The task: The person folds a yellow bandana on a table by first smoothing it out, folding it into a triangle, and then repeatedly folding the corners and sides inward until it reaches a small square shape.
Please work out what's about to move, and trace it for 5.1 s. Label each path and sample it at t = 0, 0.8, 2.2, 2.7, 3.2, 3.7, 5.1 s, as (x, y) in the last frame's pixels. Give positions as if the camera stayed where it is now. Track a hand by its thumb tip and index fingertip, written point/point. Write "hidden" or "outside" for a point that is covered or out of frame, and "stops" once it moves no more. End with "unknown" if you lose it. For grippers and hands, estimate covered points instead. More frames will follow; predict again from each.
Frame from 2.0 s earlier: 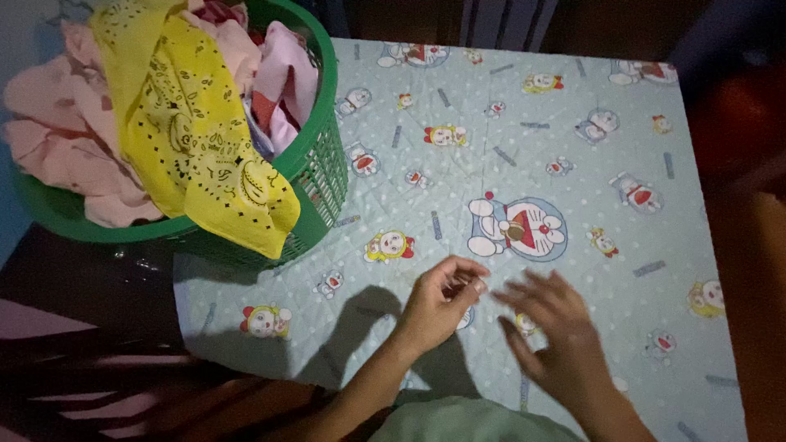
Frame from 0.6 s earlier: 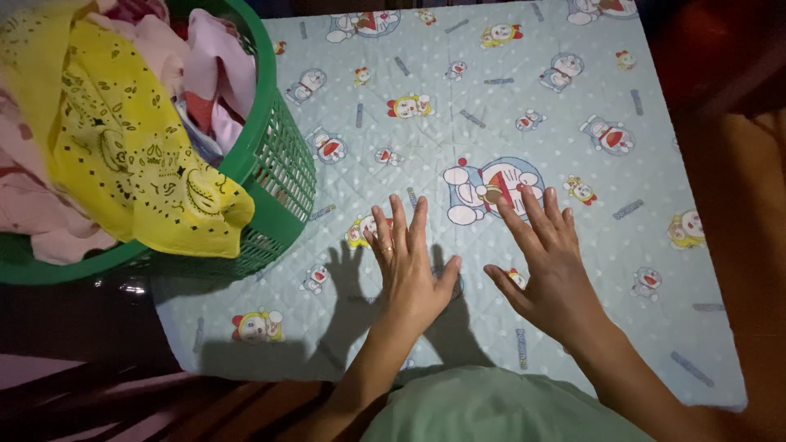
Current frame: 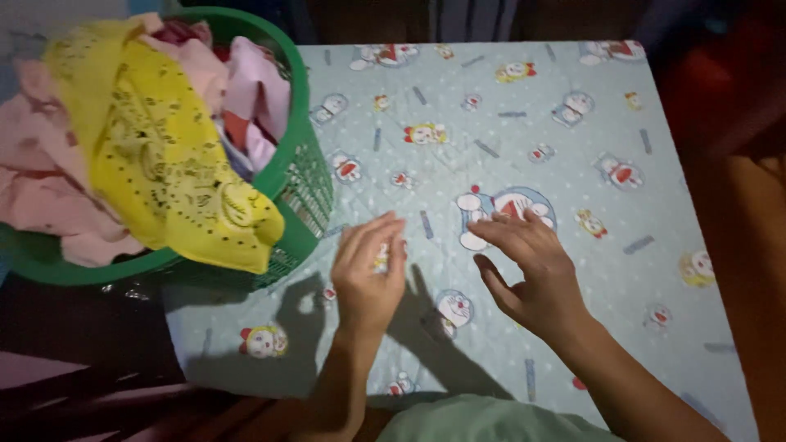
yellow paisley bandana: (160, 141) (160, 141) (339, 186) (430, 245) (485, 271) (491, 272) (520, 274)
left hand: (395, 237)/(398, 226) (250, 234)/(211, 218) (350, 260)/(306, 250) (393, 225)/(385, 211) (411, 246)/(412, 242) (424, 277)/(417, 281) (438, 280)/(438, 274)
right hand: (480, 259)/(474, 227) (298, 262)/(264, 203) (459, 243)/(449, 245) (540, 280)/(529, 282) (591, 286)/(587, 280) (595, 291)/(600, 271) (634, 288)/(629, 280)

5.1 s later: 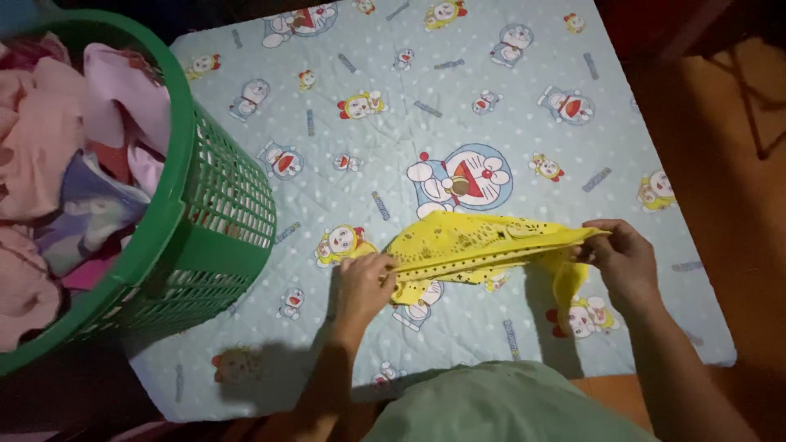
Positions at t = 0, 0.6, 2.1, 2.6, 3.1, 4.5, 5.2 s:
yellow paisley bandana: (479, 246) (471, 251) (464, 179) (476, 209) (473, 213) (466, 217) (464, 222)
left hand: (394, 273)/(393, 266) (420, 269)/(417, 259) (376, 269)/(378, 265) (387, 305)/(391, 302) (369, 278)/(360, 280) (362, 283)/(352, 290) (357, 283)/(343, 287)
right hand: (593, 237)/(587, 229) (517, 267)/(529, 246) (574, 260)/(570, 245) (591, 302)/(594, 289) (596, 292)/(596, 275) (561, 282)/(578, 252) (568, 284)/(588, 253)

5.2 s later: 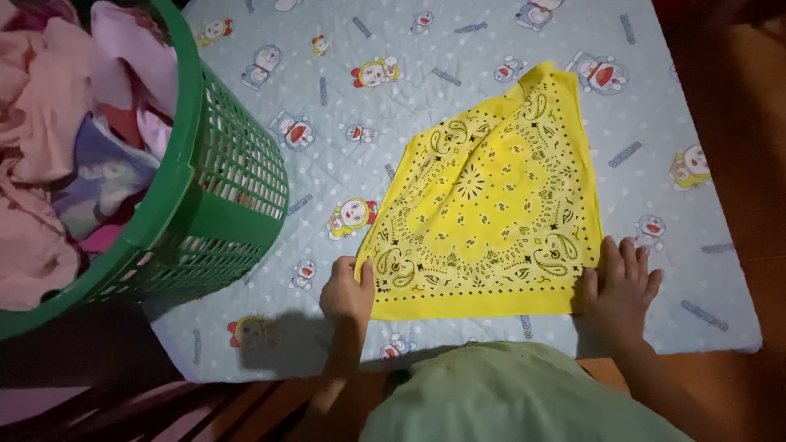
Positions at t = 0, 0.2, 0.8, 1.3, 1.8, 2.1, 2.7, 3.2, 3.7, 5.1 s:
yellow paisley bandana: (481, 203) (482, 205) (487, 201) (477, 199) (468, 195) (470, 194) (476, 188) (476, 188) (476, 188) (472, 199)
left hand: (369, 262)/(355, 265) (374, 246)/(361, 256) (398, 180)/(388, 194) (361, 177)/(355, 183) (351, 179)/(346, 190) (358, 210)/(352, 219) (443, 218)/(438, 194) (512, 228)/(485, 190) (509, 229)/(495, 192) (502, 159)/(491, 125)
right hand: (590, 271)/(613, 239) (575, 274)/(603, 225) (528, 221)/(552, 183) (520, 219)/(541, 181) (522, 218)/(542, 181) (525, 218)/(546, 180) (528, 226)/(550, 186) (535, 228)/(554, 187) (517, 221)/(512, 185) (504, 106)/(535, 75)

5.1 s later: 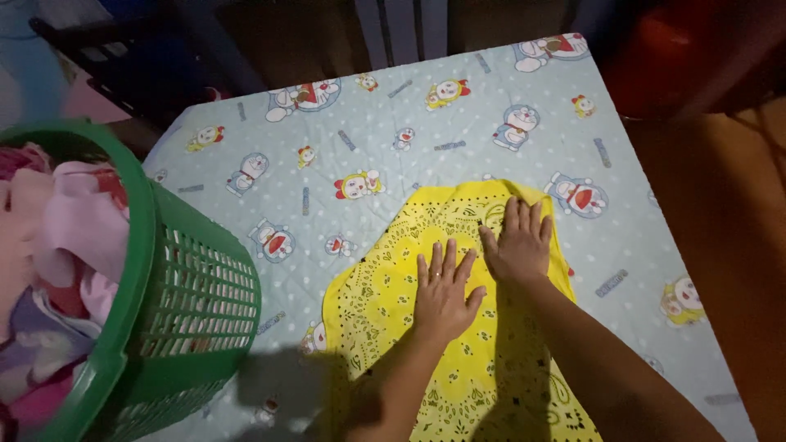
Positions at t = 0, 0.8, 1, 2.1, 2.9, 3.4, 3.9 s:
yellow paisley bandana: (452, 325) (441, 297) (441, 299) (440, 306) (444, 312) (451, 311) (454, 310)
left hand: (482, 288)/(469, 250) (431, 201)/(423, 186) (431, 198)/(415, 181) (326, 206)/(325, 197) (322, 293)/(315, 293) (343, 301)/(332, 304) (343, 305)/(334, 312)
right hand: (483, 229)/(514, 198) (475, 226)/(508, 191) (475, 226)/(508, 193) (475, 230)/(507, 196) (522, 253)/(548, 215) (573, 295)/(593, 289) (568, 303)/(585, 306)

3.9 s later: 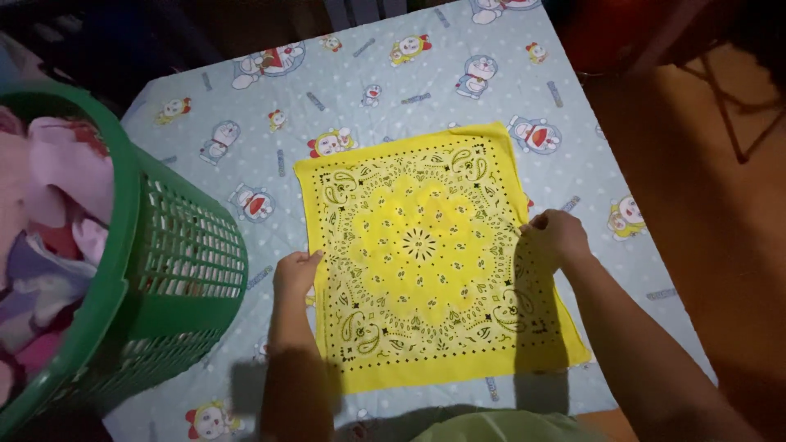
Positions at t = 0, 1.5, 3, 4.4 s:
yellow paisley bandana: (424, 248) (396, 144) (422, 259) (419, 249)
left hand: (320, 253)/(312, 261) (270, 211)/(278, 206) (314, 334)/(300, 327) (487, 283)/(473, 238)
right hand: (522, 229)/(538, 232) (536, 150)/(541, 133) (553, 302)/(549, 290) (501, 287)/(528, 245)

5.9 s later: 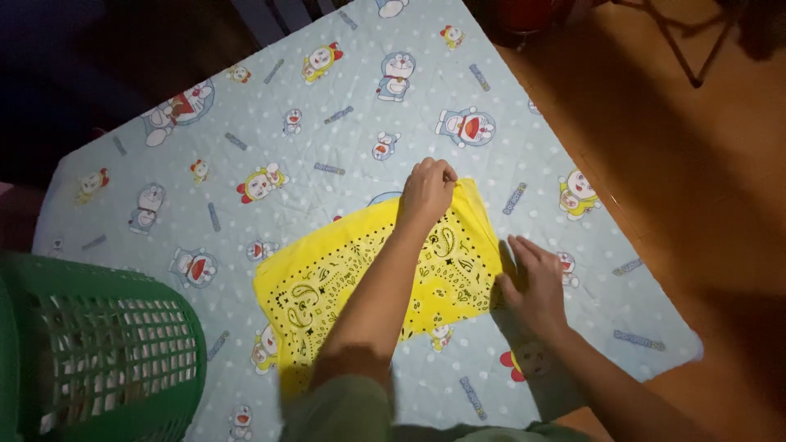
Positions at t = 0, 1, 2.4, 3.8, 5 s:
yellow paisley bandana: (362, 276) (366, 270) (382, 285) stops
left hand: (452, 182)/(451, 178) (454, 180)/(453, 177) (443, 217)/(451, 201) (343, 338)/(300, 320) (280, 331)/(239, 323)
right hand: (502, 278)/(512, 238) (502, 284)/(508, 292) (532, 273)/(532, 267) (435, 296)/(445, 247) (344, 340)/(333, 294)

